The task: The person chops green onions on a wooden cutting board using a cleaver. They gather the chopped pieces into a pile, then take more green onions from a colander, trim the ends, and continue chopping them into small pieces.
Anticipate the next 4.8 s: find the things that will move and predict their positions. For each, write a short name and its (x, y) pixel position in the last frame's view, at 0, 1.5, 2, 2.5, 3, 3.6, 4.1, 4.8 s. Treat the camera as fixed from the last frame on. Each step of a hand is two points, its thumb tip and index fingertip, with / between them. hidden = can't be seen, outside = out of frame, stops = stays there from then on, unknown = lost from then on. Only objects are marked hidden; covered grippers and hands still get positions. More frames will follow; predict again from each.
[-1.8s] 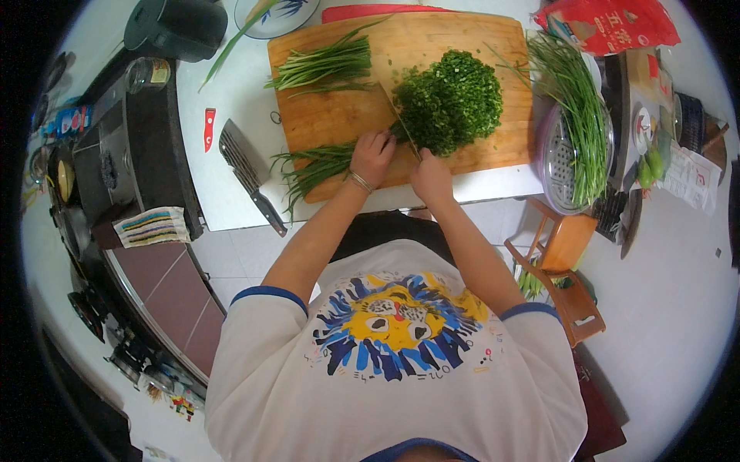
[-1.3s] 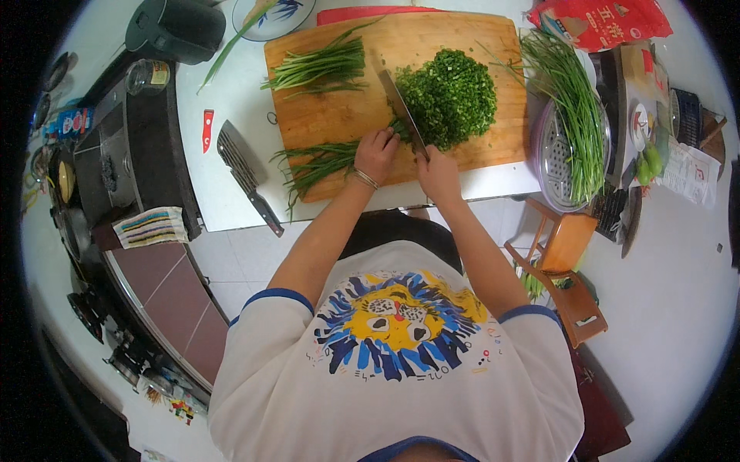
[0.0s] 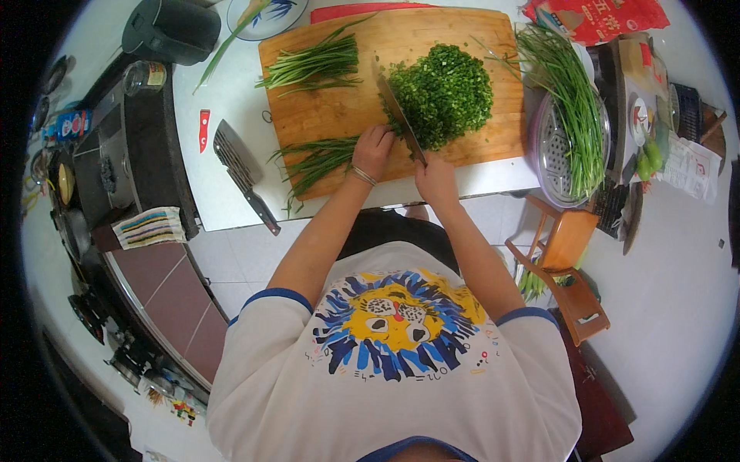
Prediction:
steel cleaver: (400, 118) (399, 112) (403, 102) (400, 108) (401, 106) (398, 105) (406, 110) (409, 97)
right hand: (419, 163)/(422, 164) (417, 152)/(421, 148) (418, 142)/(426, 149) (420, 154)/(423, 154) (417, 146)/(423, 150) (415, 145)/(417, 146) (421, 148)/(429, 156) (420, 137)/(424, 141)

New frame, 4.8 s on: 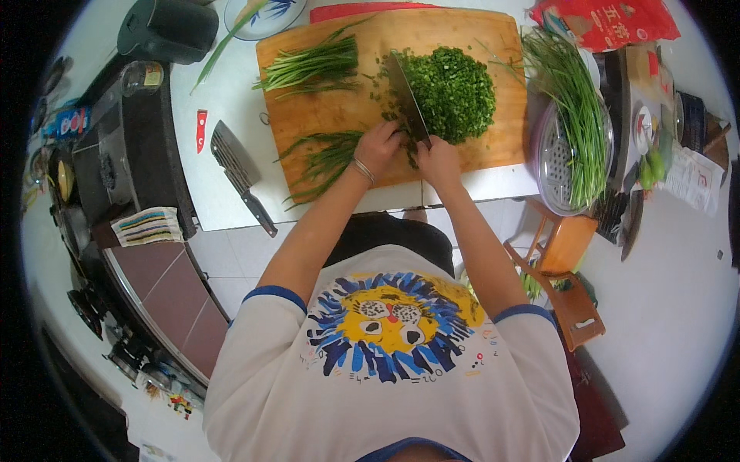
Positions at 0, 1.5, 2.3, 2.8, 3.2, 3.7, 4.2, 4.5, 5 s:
right hand: (420, 142)/(424, 146) (427, 150)/(432, 156) (423, 150)/(429, 156) (418, 141)/(423, 146) (422, 149)/(428, 151) (414, 138)/(419, 138) (428, 150)/(433, 154) (425, 157)/(430, 156) (418, 142)/(423, 148)

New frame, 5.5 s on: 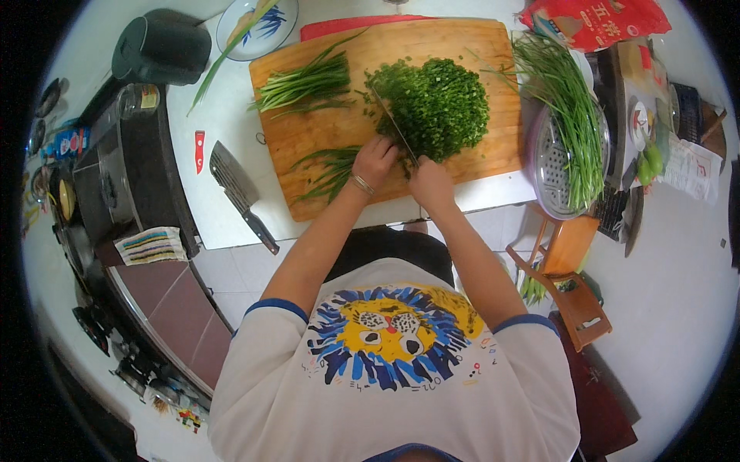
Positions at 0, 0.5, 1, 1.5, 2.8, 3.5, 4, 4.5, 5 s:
steel cleaver: (394, 125) (405, 114) (398, 123) (403, 122) (397, 121) (397, 124) (403, 108) (398, 124) (404, 109)
right hand: (414, 169)/(419, 168) (419, 158)/(422, 162) (415, 167)/(418, 165) (420, 165)/(423, 168) (416, 165)/(419, 167) (417, 169)/(421, 172) (415, 149)/(419, 155) (419, 167)/(424, 171) (415, 151)/(419, 157)

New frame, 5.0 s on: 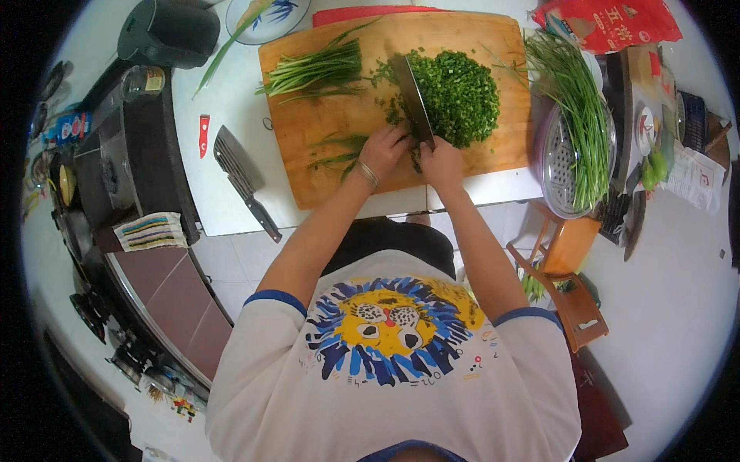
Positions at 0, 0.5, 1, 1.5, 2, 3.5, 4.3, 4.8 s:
steel cleaver: (414, 100) (409, 117) (413, 109) (407, 112) (417, 107) (413, 98) (420, 93) (409, 109)
right hand: (423, 143)/(427, 149) (422, 162)/(428, 166) (427, 152)/(431, 157) (421, 158)/(428, 162) (428, 151)/(434, 154) (421, 140)/(426, 142) (421, 134)/(425, 138) (424, 159)/(428, 161)

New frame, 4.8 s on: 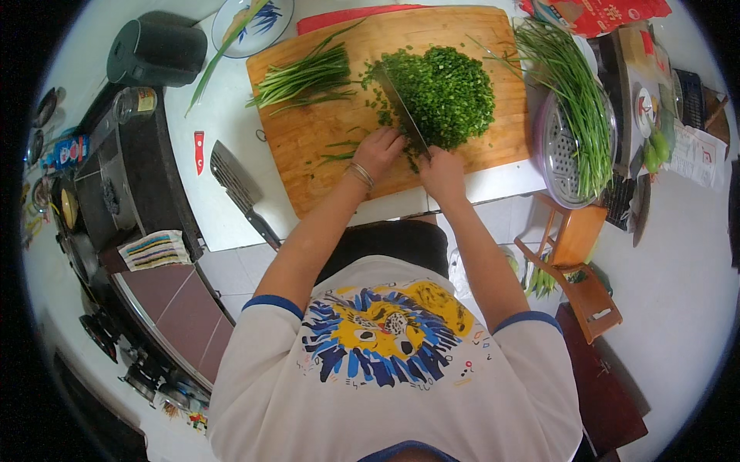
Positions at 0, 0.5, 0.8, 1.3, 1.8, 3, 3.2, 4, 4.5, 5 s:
right hand: (422, 158)/(426, 160) (411, 142)/(415, 142) (422, 141)/(427, 144) (426, 160)/(427, 158) (422, 147)/(427, 151) (427, 164)/(431, 164) (422, 146)/(425, 148) (414, 140)/(419, 143) (426, 161)/(431, 161) (422, 145)/(427, 150)

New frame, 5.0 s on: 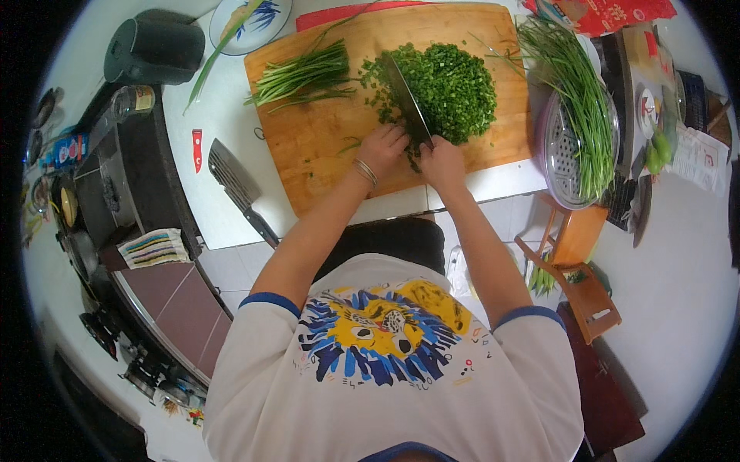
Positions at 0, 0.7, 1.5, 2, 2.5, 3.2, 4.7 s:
bunch of green onion leaves: (356, 142) (354, 145) (352, 143) (363, 138) (362, 137) (365, 134) (369, 133)
right hand: (422, 144)/(427, 148) (418, 139)/(422, 142) (411, 135)/(416, 139) (425, 162)/(431, 161) (422, 148)/(427, 153) stops

